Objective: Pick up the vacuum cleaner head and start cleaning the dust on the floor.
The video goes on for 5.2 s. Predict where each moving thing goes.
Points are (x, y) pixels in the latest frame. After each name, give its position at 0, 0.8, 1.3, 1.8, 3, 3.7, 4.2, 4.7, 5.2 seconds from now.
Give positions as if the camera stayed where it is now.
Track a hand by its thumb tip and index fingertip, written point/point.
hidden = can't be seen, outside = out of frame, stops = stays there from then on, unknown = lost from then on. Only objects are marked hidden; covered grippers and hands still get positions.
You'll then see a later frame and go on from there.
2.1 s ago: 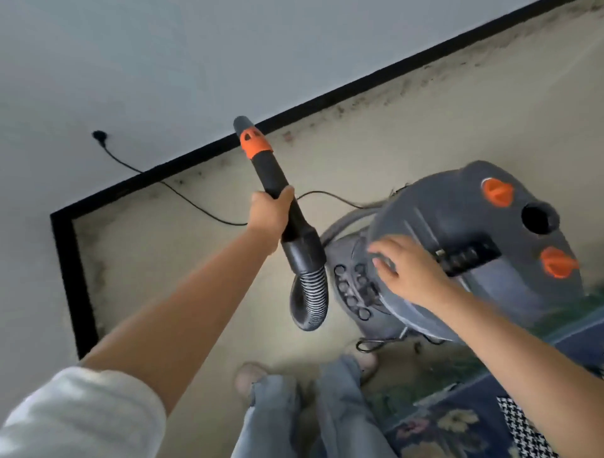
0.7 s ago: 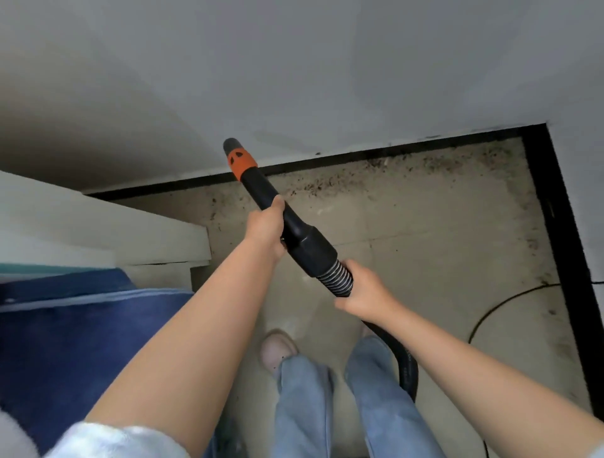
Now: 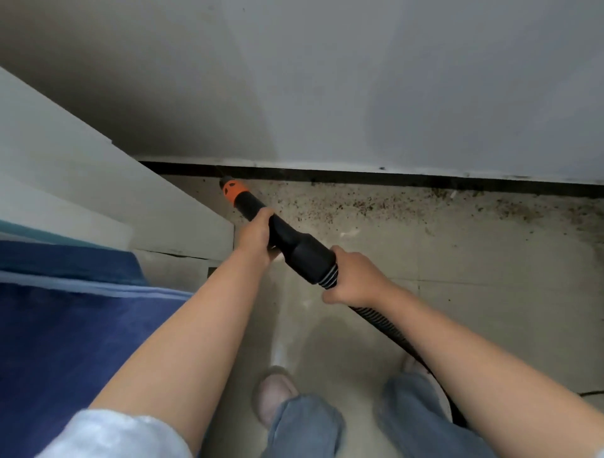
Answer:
black vacuum hose handle with orange tip: (287, 239) (297, 202) (298, 214) (295, 229) (287, 238) (288, 253) (312, 248) (297, 253) (287, 239)
left hand: (277, 210)/(272, 218) (283, 185)/(272, 190) (285, 196)/(279, 200) (281, 213)/(278, 218) (275, 224)/(272, 227) (271, 241)/(269, 243) (292, 234)/(286, 240) (279, 239)/(277, 241) (277, 224)/(272, 226)
right hand: (320, 295)/(325, 268) (322, 232)/(311, 207) (322, 250)/(303, 225) (306, 253)/(299, 239) (302, 264)/(296, 245) (306, 272)/(297, 259) (333, 269)/(320, 256) (312, 278)/(304, 259) (299, 266)/(297, 247)

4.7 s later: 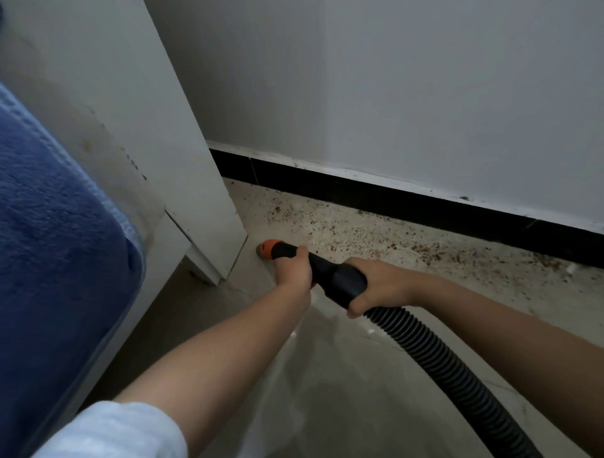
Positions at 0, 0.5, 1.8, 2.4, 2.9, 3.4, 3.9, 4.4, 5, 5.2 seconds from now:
black vacuum hose handle with orange tip: (323, 271) (313, 252) (313, 225) (289, 215) (276, 204) (290, 217) (343, 233) (312, 237) (299, 217) (287, 209)
left hand: (302, 246)/(297, 255) (304, 228)/(296, 237) (299, 209)/(301, 216) (276, 198)/(276, 208) (265, 187)/(263, 199) (272, 204)/(271, 213) (324, 213)/(319, 220) (286, 215)/(288, 224) (286, 198)/(282, 206) (276, 190)/(273, 199)
right hand: (341, 312)/(333, 277) (321, 293)/(325, 264) (325, 257)/(321, 233) (293, 246)/(297, 224) (281, 229)/(282, 211) (306, 241)/(298, 225) (346, 267)/(349, 243) (310, 270)/(314, 244) (303, 247)/(305, 227) (288, 236)/(291, 217)

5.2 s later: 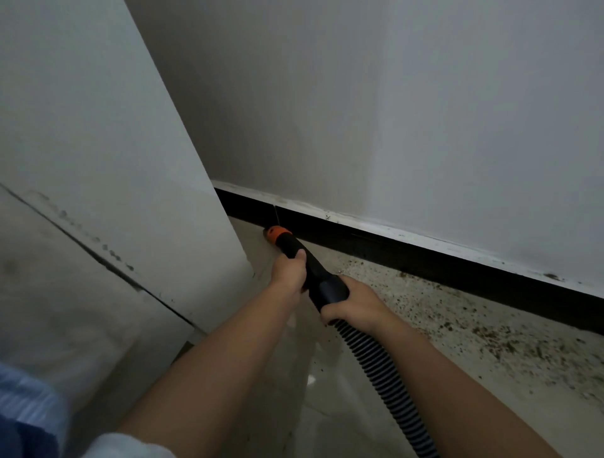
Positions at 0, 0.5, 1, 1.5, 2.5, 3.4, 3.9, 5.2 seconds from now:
black vacuum hose handle with orange tip: (315, 275) (316, 298) (375, 328) (448, 380) (462, 399) (318, 329) (374, 351) (379, 378)
left hand: (303, 250)/(298, 257) (301, 274)/(300, 282) (374, 299)/(359, 299) (457, 348)/(431, 337) (466, 364)/(431, 349) (314, 298)/(294, 299) (376, 319)/(359, 319) (371, 338)/(358, 337)
right hand: (317, 317)/(320, 288) (326, 345)/(328, 311) (361, 379)/(380, 343) (422, 435)/(452, 406) outside/(461, 420) (306, 376)/(314, 348) (359, 410)/(371, 371) (361, 442)/(372, 396)

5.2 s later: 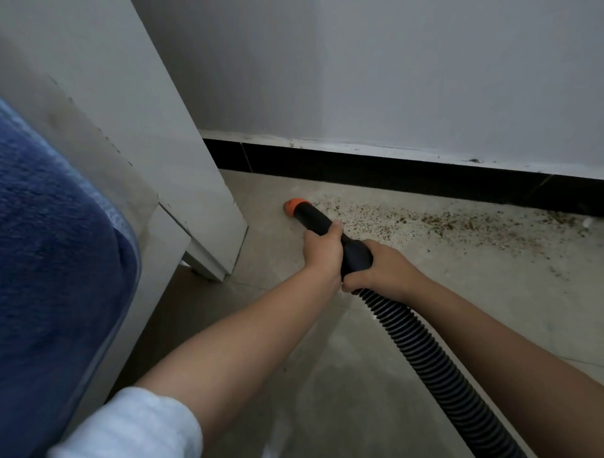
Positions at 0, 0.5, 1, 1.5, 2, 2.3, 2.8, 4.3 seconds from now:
black vacuum hose handle with orange tip: (347, 247) (361, 232) (369, 249) (344, 272) (317, 292) (304, 286) (337, 304) (351, 311)
left hand: (338, 220)/(329, 228) (363, 212)/(355, 217) (359, 221)/(348, 230) (313, 231)/(304, 240) (291, 250)/(289, 260) (278, 244)/(273, 253) (309, 263)/(300, 271) (316, 270)/(307, 281)
right hand: (338, 286)/(343, 259) (360, 268)/(365, 243) (388, 298)/(382, 263) (373, 339)/(372, 290) (352, 358)/(358, 322) (330, 347)/(335, 313) (377, 371)/(379, 334) (402, 378)/(395, 342)

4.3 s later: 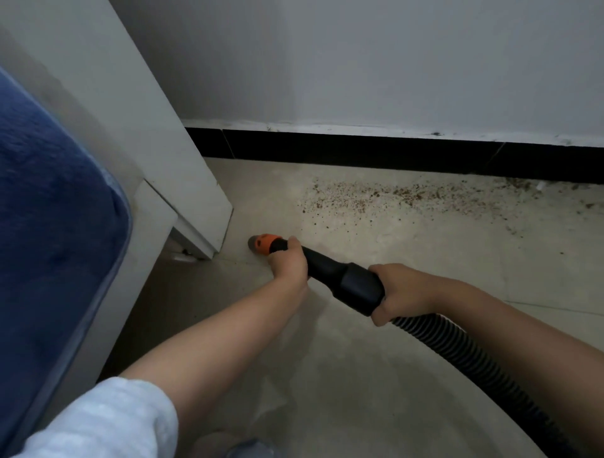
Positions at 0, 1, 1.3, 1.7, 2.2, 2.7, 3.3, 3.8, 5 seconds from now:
black vacuum hose handle with orange tip: (326, 270) (276, 312) (290, 329) (264, 312) (358, 247) (346, 226) (358, 211) (334, 227) (340, 213)
left hand: (293, 237)/(288, 250) (231, 295)/(232, 306) (247, 319)/(245, 330) (224, 289)/(225, 300) (328, 210)/(321, 220) (322, 191)/(321, 205) (340, 179)/(334, 190) (308, 193)/(305, 195) (328, 188)/(319, 197)
right hand: (368, 319)/(362, 291) (332, 354)/(320, 325) (362, 353)/(338, 331) (315, 354)/(308, 325) (384, 302)/(387, 276) (361, 278)/(375, 258) (371, 261)/(384, 241) (349, 279)/(357, 256) (354, 263)/(362, 243)

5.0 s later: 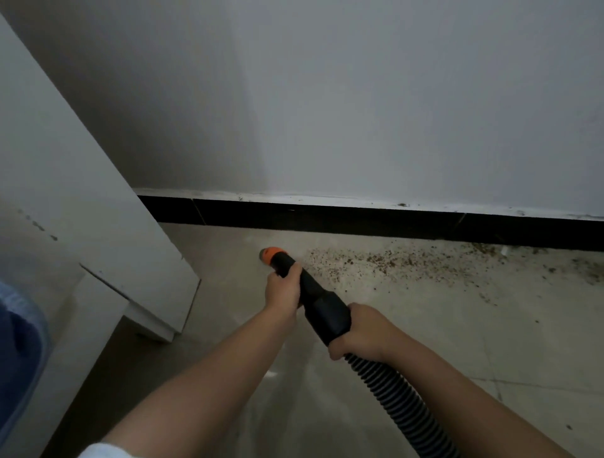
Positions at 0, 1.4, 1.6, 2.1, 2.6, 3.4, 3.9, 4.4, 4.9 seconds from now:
black vacuum hose handle with orange tip: (311, 292) (315, 334) (321, 351) (379, 319) (358, 361) (421, 365) (393, 338) (396, 342) (306, 340)
left hand: (299, 263)/(290, 270) (300, 301)/(293, 308) (301, 315)/(292, 319) (366, 284)/(347, 286) (334, 323)/(318, 326) (395, 324)/(358, 322) (377, 300)/(341, 295) (376, 304)/(338, 300) (288, 308)/(263, 305)
right hand: (327, 353)/(335, 329) (347, 405)/(360, 377) (357, 429)/(368, 401) (404, 392)/(411, 363) (402, 444)/(409, 408) outside/(483, 420) (427, 417)/(432, 384) (437, 424)/(439, 389) (332, 407)/(334, 375)

